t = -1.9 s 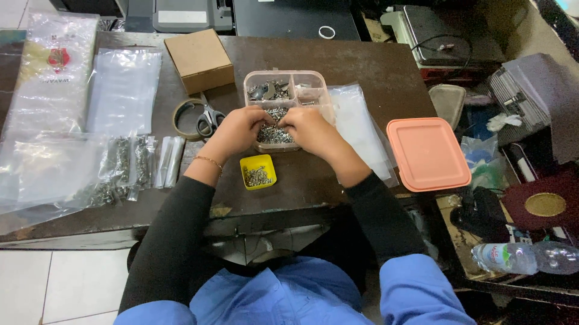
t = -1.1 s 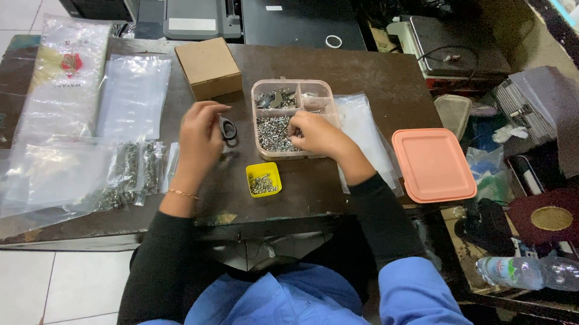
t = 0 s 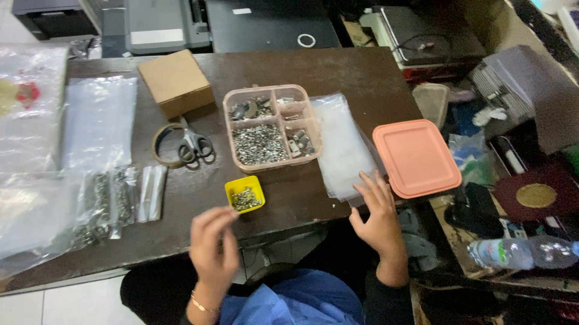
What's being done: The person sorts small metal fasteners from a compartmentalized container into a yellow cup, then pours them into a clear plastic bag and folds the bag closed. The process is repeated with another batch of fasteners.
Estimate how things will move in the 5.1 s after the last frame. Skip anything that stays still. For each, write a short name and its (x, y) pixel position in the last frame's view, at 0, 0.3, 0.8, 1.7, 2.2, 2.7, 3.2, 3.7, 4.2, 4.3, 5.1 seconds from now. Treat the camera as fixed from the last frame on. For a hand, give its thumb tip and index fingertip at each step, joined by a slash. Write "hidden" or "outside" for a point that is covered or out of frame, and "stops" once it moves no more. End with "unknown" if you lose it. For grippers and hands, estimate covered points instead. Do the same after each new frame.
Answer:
small yellow square cup: (245, 195) (245, 195) (245, 195) (245, 195) (245, 195) (241, 195) (269, 227) (269, 234) (273, 228) stops
clear plastic bag: (342, 146) (342, 146) (342, 146) (283, 222) (214, 224) (184, 225) (193, 223) (201, 223) (210, 224) (211, 224) (216, 223)
batch of small metal fasteners: (245, 199) (245, 199) (245, 199) (245, 199) (245, 199) (241, 199) (268, 230) (271, 237) (274, 230) stops
left hand: (225, 228)/(235, 216) (282, 251)/(293, 242) (286, 259)/(297, 253) (286, 253)/(293, 231) (243, 248)/(250, 230) (197, 230)/(204, 228) (214, 224)/(216, 225) (230, 230)/(237, 240) (237, 233)/(243, 235) (237, 233)/(244, 236) (244, 234)/(245, 217)
right hand: (355, 210)/(353, 188) (360, 191)/(355, 187) (350, 182)/(348, 179) (295, 275)/(291, 269) (264, 260)/(257, 255) (227, 212)/(253, 177) (266, 256)/(277, 206) (271, 257)/(275, 213) (273, 249)/(279, 208) (273, 249)/(279, 208) (274, 252)/(283, 211)

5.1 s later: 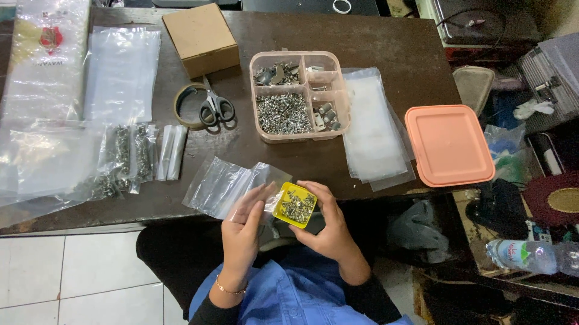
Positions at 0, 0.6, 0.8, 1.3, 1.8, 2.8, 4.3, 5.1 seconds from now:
small yellow square cup: (295, 205) (297, 204) (296, 204) (296, 206) (294, 205) (292, 197) (373, 152) (373, 152)
clear plastic bag: (237, 190) (242, 192) (242, 193) (239, 194) (237, 191) (241, 188) (260, 179) (265, 167)
batch of small metal fasteners: (295, 208) (299, 208) (297, 206) (296, 207) (283, 209) (277, 214) (272, 190) (281, 145)
left hand: (262, 205)/(264, 188) (265, 204)/(273, 184) (270, 206)/(275, 185) (260, 203)/(276, 184) (266, 200)/(280, 185) (270, 202)/(282, 186) (268, 210)/(282, 189) (252, 189)/(249, 175)
right hand: (290, 226)/(305, 186) (293, 226)/(315, 179) (293, 224)/(308, 186) (294, 226)/(305, 187) (287, 227)/(308, 184) (293, 226)/(307, 181) (296, 188)/(289, 186) (290, 159)/(279, 159)

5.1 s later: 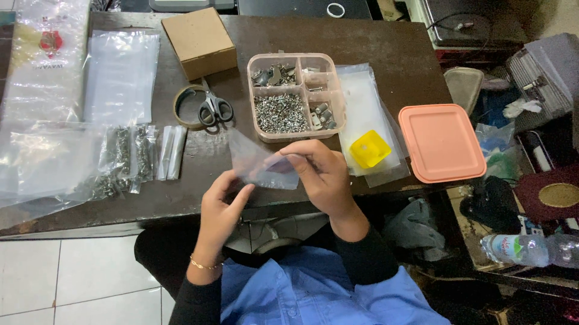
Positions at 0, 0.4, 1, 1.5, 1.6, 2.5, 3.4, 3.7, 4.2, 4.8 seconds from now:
clear plastic bag: (264, 164) (270, 137) (265, 156) (261, 163) (261, 165) (243, 154) (244, 148) (243, 146) (245, 165) (245, 165)
batch of small metal fasteners: (280, 141) (284, 117) (262, 180) (264, 181) (266, 184) (252, 191) (251, 181) (257, 184) (254, 185) (253, 188)
left hand: (252, 187)/(248, 173) (249, 166)/(253, 165) (245, 165)/(251, 167) (238, 167)/(247, 174) (239, 171)/(249, 180) (215, 145)/(194, 106) (256, 195)/(259, 180) (245, 196)/(241, 175) (238, 181)/(233, 178) (230, 167)/(235, 164)
right hand: (289, 154)/(279, 154) (293, 176)/(296, 127) (283, 162)/(280, 159) (284, 170)/(279, 167) (285, 170)/(278, 168) (269, 169)/(266, 166) (269, 184)/(260, 177) (271, 186)/(266, 166) (273, 174)/(266, 168) (269, 169)/(265, 165)

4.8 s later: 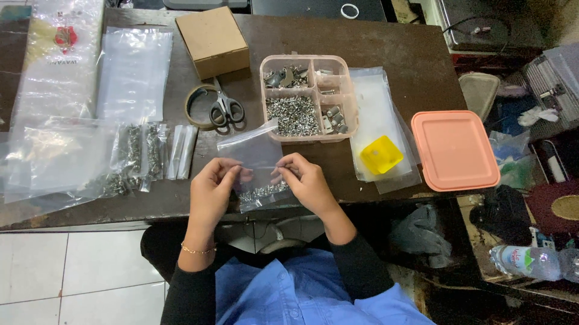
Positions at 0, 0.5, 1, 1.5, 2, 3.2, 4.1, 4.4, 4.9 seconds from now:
clear plastic bag: (254, 167) (253, 156) (255, 146) (254, 151) (254, 155) (256, 161) stops
left hand: (240, 169)/(245, 166) (244, 180)/(239, 165) (266, 208)/(262, 188) (261, 211)/(261, 191) (259, 211)/(258, 194) (246, 214)/(251, 205) (243, 212)/(245, 210) (243, 206)/(244, 208) (241, 197)/(243, 199)
right hand: (278, 172)/(275, 168) (267, 190)/(260, 187) (271, 200)/(263, 187) (272, 212)/(265, 191) (276, 208)/(272, 191) (285, 211)/(280, 198) (289, 204)/(286, 203) (289, 198)/(285, 201) (290, 193)/(283, 197)

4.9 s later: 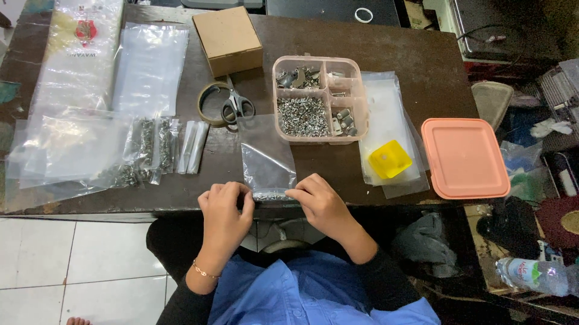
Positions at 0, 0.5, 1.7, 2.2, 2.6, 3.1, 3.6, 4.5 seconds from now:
left hand: (248, 195)/(250, 197) (243, 191)/(241, 189) (253, 200)/(264, 190) (257, 209)/(265, 198) (253, 211)/(262, 204) (248, 202)/(256, 197) (262, 202)/(267, 189) (254, 202)/(258, 193)
right hand: (297, 193)/(289, 197) (292, 198)/(281, 190) (295, 196)/(284, 191) (283, 208)/(275, 201) (284, 208)/(279, 204) (287, 199)/(283, 199) (288, 190)/(281, 189) (292, 191)/(285, 190)

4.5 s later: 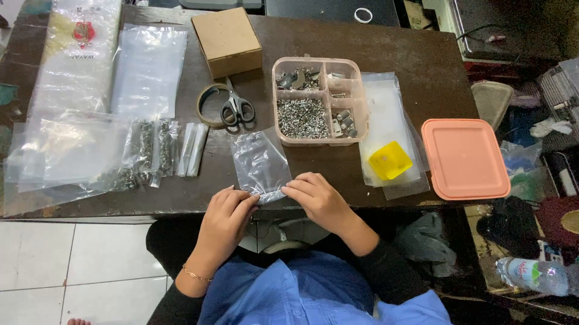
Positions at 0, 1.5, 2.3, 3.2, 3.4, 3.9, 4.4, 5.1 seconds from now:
clear plastic bag: (262, 166) (262, 169) (266, 171) (271, 177) stops
batch of small metal fasteners: (271, 196) (266, 199) (269, 202) (272, 208) (272, 207) (273, 200) stops
right hand: (293, 193)/(285, 191) (284, 200)/(275, 193) (287, 202)/(279, 199) (289, 207)/(284, 204) (293, 208)/(286, 205) (298, 196)/(290, 196) (291, 197)/(288, 194) (285, 207)/(278, 201)

